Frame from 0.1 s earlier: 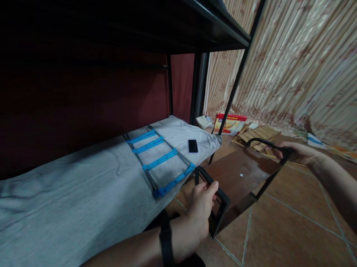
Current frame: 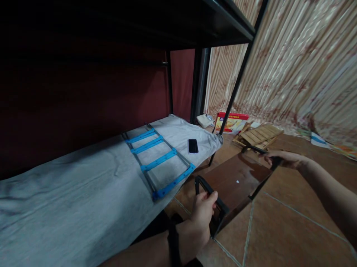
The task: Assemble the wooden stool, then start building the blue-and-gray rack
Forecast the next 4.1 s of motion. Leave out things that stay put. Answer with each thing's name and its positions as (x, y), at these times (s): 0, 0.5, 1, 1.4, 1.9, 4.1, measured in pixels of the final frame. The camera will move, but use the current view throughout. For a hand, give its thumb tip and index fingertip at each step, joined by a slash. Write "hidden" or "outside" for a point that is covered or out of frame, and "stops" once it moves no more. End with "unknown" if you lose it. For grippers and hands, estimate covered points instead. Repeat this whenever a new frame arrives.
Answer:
wooden stool with black metal frame: (237, 183) (215, 184) stops
left hand: (220, 191)/(215, 199) (206, 196)/(204, 202) stops
right hand: (265, 156)/(265, 157) (234, 163)/(234, 164) (227, 162)/(227, 162) (226, 162)/(225, 158) (227, 165)/(229, 159) (230, 164)/(230, 163)

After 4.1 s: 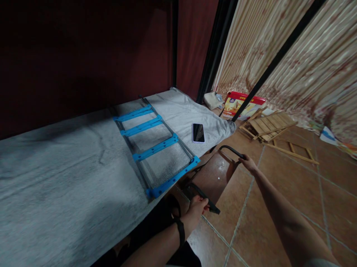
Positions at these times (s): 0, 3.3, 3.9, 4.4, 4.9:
blue-and-gray ladder-shaped rack frame: (153, 145) (153, 145) (152, 144) (153, 145) (134, 160)
left hand: (210, 199)/(207, 201) outside/(87, 260) (125, 165)/(124, 169) (129, 152)/(127, 153) (84, 185)/(86, 185)
right hand: (239, 159)/(238, 156) (179, 147)/(183, 151) (181, 154)/(182, 156) (179, 152)/(179, 153) (154, 167)/(155, 165)

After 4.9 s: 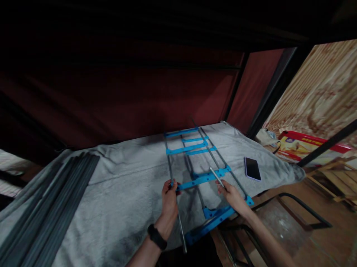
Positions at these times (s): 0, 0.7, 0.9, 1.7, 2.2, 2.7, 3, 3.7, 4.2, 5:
blue-and-gray ladder-shaped rack frame: (198, 174) (152, 191) (151, 190) (148, 192) (149, 192) (149, 192) (149, 193) (148, 194) stops
left hand: (178, 181)/(175, 182) (127, 205)/(124, 207) (128, 205)/(124, 206) (126, 255)/(126, 252) (135, 256)/(131, 255) (133, 258)/(131, 256) (132, 259)/(132, 257) (134, 257)/(133, 255) (135, 255)/(132, 256) (133, 259)/(133, 259)
right hand: (219, 186)/(215, 185) (185, 200)/(188, 203) (185, 198)/(187, 203) (173, 225)/(169, 212) (160, 259)/(147, 258) outside outside/(143, 266) outside outside (149, 261)/(151, 260)

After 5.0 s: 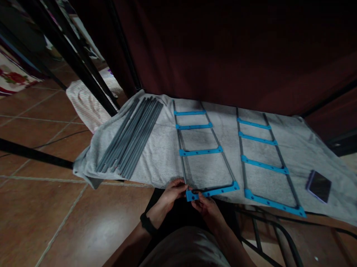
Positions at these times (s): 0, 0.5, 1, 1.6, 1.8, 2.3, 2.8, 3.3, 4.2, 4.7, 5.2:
left hand: (190, 185)/(186, 185) (185, 168)/(184, 171) (181, 151)/(183, 157) (181, 151)/(182, 157) (180, 152)/(182, 158) (180, 152)/(182, 157) (181, 152)/(183, 157) (191, 159)/(195, 152) (216, 152)/(221, 147) (221, 145)/(218, 143) (221, 142)/(219, 140)
right hand: (199, 193)/(197, 193) (199, 192)/(197, 193) (196, 191)/(196, 192) (194, 192)/(193, 192) (193, 192)/(194, 192) (193, 192)/(194, 192) (193, 189)/(193, 190) (224, 178)/(220, 177) (226, 164)/(224, 158) stops

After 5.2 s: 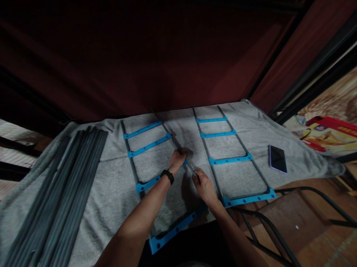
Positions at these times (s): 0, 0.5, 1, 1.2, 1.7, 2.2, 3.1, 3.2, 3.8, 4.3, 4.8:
blue-and-gray ladder-shaped rack frame: (161, 171) (160, 171) (159, 172) (159, 172) (159, 173) (164, 172) (162, 176) (162, 176) stops
left hand: (185, 154)/(182, 154) (188, 160)/(188, 156) (189, 160)/(188, 157) (189, 160)/(188, 157) (189, 160)/(188, 158) (174, 149)/(176, 150) (168, 142)/(171, 134) stops
right hand: (196, 178)/(192, 172) (194, 178)/(191, 171) (193, 178)/(191, 170) (193, 178)/(191, 170) (192, 176)/(190, 171) (187, 157)/(184, 154) (177, 149)/(177, 148) stops

